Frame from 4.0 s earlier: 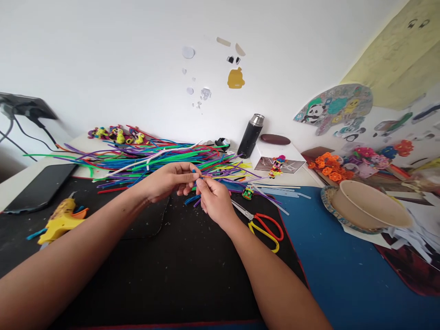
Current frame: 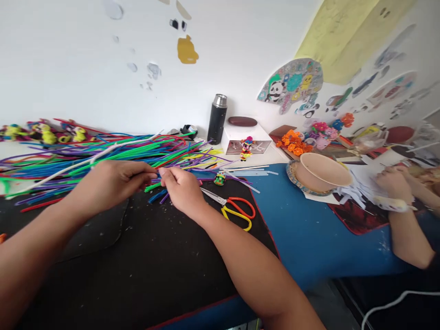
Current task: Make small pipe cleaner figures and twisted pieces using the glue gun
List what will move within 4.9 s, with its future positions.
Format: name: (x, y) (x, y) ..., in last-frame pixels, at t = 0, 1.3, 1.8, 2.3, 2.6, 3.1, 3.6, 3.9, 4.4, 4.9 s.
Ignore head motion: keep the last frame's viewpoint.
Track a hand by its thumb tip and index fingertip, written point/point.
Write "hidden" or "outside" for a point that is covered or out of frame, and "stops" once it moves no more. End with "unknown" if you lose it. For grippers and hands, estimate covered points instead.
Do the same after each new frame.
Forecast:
left hand: (156, 176)/(158, 180) (146, 161)/(148, 174) (157, 167)/(145, 184) (159, 176)/(158, 181) (157, 172)/(145, 185) (161, 176)/(151, 187) (160, 175)/(150, 188) (151, 178)/(158, 172) (151, 175)/(149, 184) (151, 176)/(158, 180)

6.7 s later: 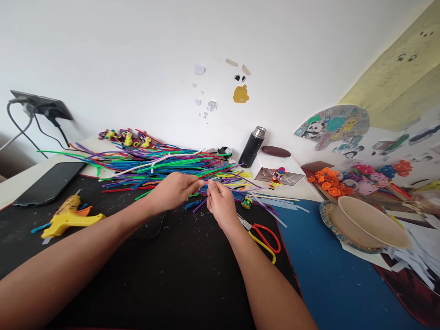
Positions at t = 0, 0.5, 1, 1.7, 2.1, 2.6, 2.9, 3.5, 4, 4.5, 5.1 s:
short blue pipe cleaner piece: (206, 183) (201, 188) (194, 196) (191, 202) stops
long green pipe cleaner: hidden hidden hidden hidden hidden hidden hidden hidden hidden (177, 160) (186, 145)
left hand: (204, 182)/(189, 193) (200, 187)/(200, 190) (188, 197)/(186, 200) (188, 187)/(183, 188) (169, 163)/(164, 165) (168, 166)/(168, 167) (174, 172)/(178, 170) (172, 166)/(171, 171) (172, 165)/(172, 167) (174, 166)/(172, 168) (175, 151)/(180, 151)

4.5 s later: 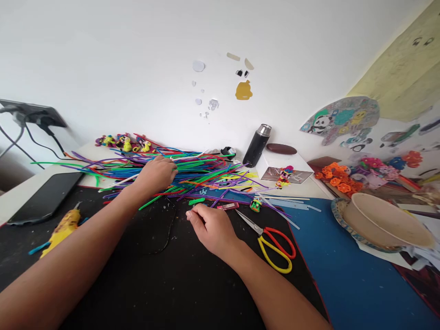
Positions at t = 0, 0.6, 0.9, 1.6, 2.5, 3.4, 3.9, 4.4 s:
long green pipe cleaner: (180, 164) (189, 149) (228, 181) (230, 188) (233, 190) (224, 195) (201, 207) (191, 216)
left hand: (177, 171)/(175, 172) (178, 156)/(183, 156) (202, 185)/(203, 180) (208, 187)/(213, 179) (219, 183)/(215, 194) (215, 192)/(206, 203) (216, 192)/(202, 201) (212, 195)/(205, 200)
right hand: (189, 212)/(194, 225) (190, 210)/(191, 221) (214, 185)/(210, 194) (237, 174)/(232, 184) (223, 179)/(220, 188) (215, 184)/(210, 195) (198, 201)/(192, 210) (190, 210)/(183, 221)

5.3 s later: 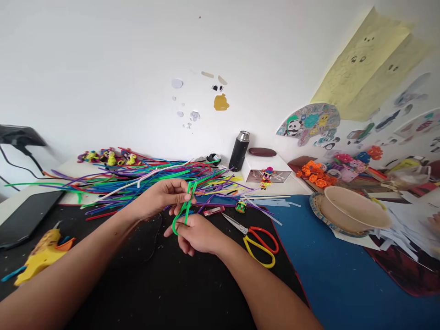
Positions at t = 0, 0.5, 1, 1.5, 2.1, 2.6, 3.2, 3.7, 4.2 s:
long green pipe cleaner: (179, 220) (180, 195) (179, 185) (178, 186) (178, 187) stops
left hand: (193, 201)/(184, 198) (186, 185)/(180, 181) (182, 177)/(174, 175) (180, 177)/(174, 176) (181, 177)/(175, 177) (180, 176)/(175, 175) (178, 176)/(175, 174) stops
right hand: (173, 225)/(163, 240) (178, 205)/(171, 215) (183, 197)/(179, 209) (189, 195)/(188, 198) (187, 196)/(188, 209) (185, 199)/(189, 211) (180, 205)/(187, 212) (183, 201)/(180, 208) (181, 202)/(178, 217)

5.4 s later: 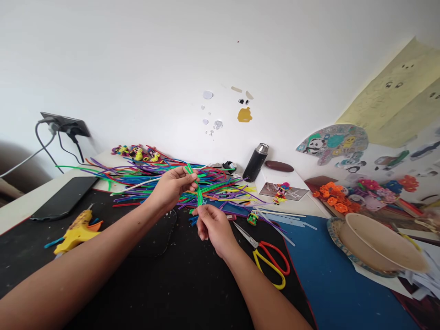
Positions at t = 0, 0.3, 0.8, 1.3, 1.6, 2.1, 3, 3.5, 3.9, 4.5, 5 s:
long green pipe cleaner: (198, 189) (198, 189) (198, 188) (197, 188) (197, 188) (196, 186) (191, 188) (192, 188) (195, 180) (216, 193) (219, 196)
left hand: (202, 176)/(197, 176) (201, 176)/(195, 177) (200, 175)/(196, 174) (200, 176)/(194, 175) (200, 176)/(194, 176) (197, 173)/(194, 173) (193, 168)/(187, 175) (192, 166)/(187, 173) (187, 161)/(182, 169) (207, 182)/(199, 187) (214, 190)/(204, 193)
right hand: (199, 205)/(194, 215) (199, 204)/(197, 215) (201, 203)/(198, 214) (199, 204)/(198, 215) (199, 205)/(196, 216) (202, 203)/(199, 216) (198, 207)/(199, 223) (199, 205)/(199, 222) (207, 199)/(201, 210) (218, 194)/(214, 204) (220, 193)/(219, 203)

